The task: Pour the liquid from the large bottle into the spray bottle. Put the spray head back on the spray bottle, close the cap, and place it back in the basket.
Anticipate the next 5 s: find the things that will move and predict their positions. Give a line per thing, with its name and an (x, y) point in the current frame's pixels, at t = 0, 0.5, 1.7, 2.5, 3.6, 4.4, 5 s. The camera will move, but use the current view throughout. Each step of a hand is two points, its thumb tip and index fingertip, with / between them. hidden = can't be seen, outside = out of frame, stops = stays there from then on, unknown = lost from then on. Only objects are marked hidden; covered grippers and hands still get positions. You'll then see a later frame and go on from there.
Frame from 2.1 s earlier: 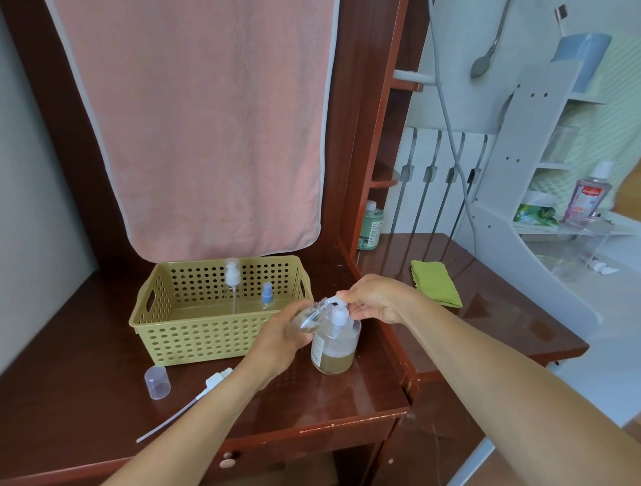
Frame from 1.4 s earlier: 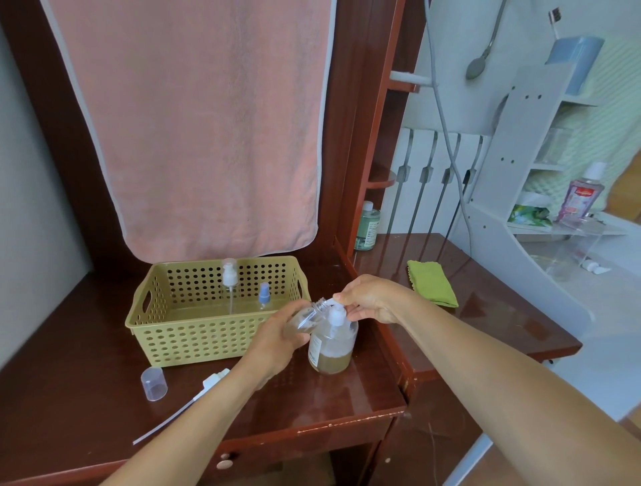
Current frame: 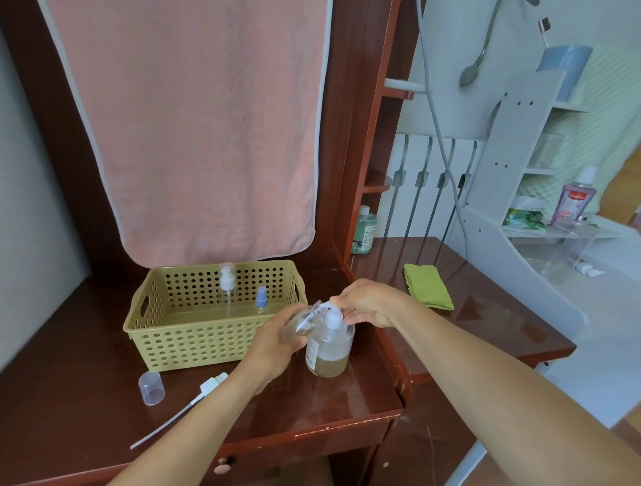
clear spray bottle: (301, 323) (302, 324) (201, 317) (195, 323) (216, 342) (223, 343) (224, 337)
white spray head with tube: (211, 385) (211, 385) (208, 393) (309, 287) (227, 294) (224, 289) (223, 278)
left hand: (305, 336)/(315, 307) (308, 336)/(316, 308) (213, 329)/(207, 292) (205, 339)/(201, 294) (234, 347)/(231, 299) (238, 350)/(232, 300) (236, 342)/(231, 292)
right hand: (331, 303)/(334, 306) (331, 301)/(333, 304) (222, 391)/(209, 366) (313, 295)/(303, 287) (222, 306)/(229, 287) (212, 309)/(232, 285) (209, 304)/(212, 278)

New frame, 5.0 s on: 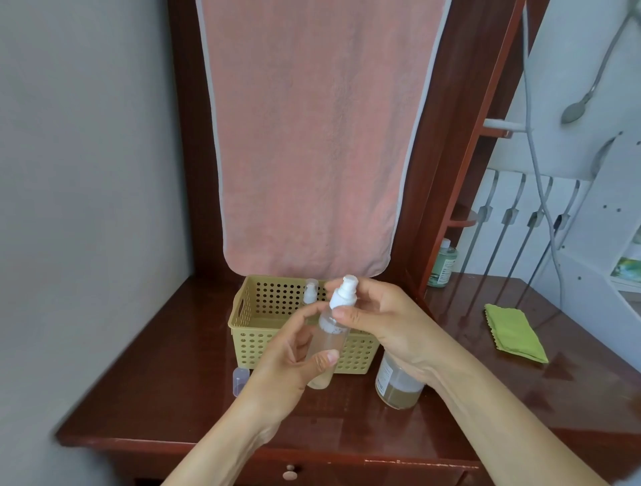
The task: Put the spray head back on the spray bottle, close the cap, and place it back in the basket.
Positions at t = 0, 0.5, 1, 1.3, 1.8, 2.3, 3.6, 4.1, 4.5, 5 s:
clear spray bottle: (327, 347) (321, 348) (307, 344) (288, 338) (208, 329) (211, 347) (298, 330) (288, 322) (282, 299) (262, 302)
white spray head with tube: (345, 294) (336, 294) (322, 290) (304, 288) (214, 286) (219, 302) (311, 283) (302, 279) (301, 259) (270, 275)
clear plastic cap: (240, 381) (240, 381) (240, 381) (240, 381) (240, 381) (244, 373) (312, 269) (303, 267) (304, 251) (271, 268)
left hand: (338, 353)/(337, 307) (334, 355)/(330, 309) (322, 354)/(319, 310) (306, 350)/(302, 308) (227, 337)/(221, 301) (228, 354)/(227, 319) (316, 331)/(320, 299) (304, 325)/(308, 298) (294, 324)/(282, 292) (253, 356)/(255, 340)
right hand: (324, 314)/(323, 292) (322, 309)/(320, 292) (304, 303)/(306, 292) (290, 294)/(291, 290) (258, 352)/(256, 342) (247, 368)/(238, 355) (311, 273)/(303, 250) (283, 298)/(294, 250) (280, 281)/(296, 229) (261, 292)/(267, 263)

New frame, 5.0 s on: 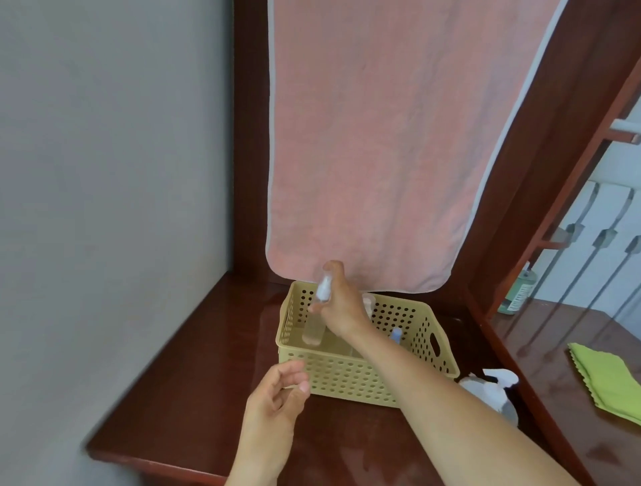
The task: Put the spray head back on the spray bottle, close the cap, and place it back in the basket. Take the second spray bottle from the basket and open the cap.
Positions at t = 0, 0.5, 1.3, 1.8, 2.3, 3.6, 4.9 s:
white spray head with tube: (324, 289) (310, 303) stops
clear plastic cap: (327, 281) (312, 294) stops
clear spray bottle: (358, 333) (358, 333) (355, 337) (369, 319) (310, 417) (363, 436) (324, 415)
white spray head with tube: (368, 308) (368, 308) (361, 307) (413, 294) (336, 390) (412, 423) (455, 406)
clear plastic cap: (369, 301) (369, 301) (363, 300) (425, 290) (408, 394) hidden (341, 440)
left hand: (306, 387)/(309, 368) (304, 387)/(307, 369) (322, 388)/(323, 370) (387, 361)/(362, 305) (325, 431)/(329, 387) (391, 452)/(384, 402) (346, 437)/(345, 398)
right hand: (311, 305)/(321, 273) (300, 320)/(309, 289) (352, 316)/(355, 300) (383, 303)/(400, 288) (389, 403)/(397, 384) (390, 424)/(388, 403) (430, 416)/(427, 393)

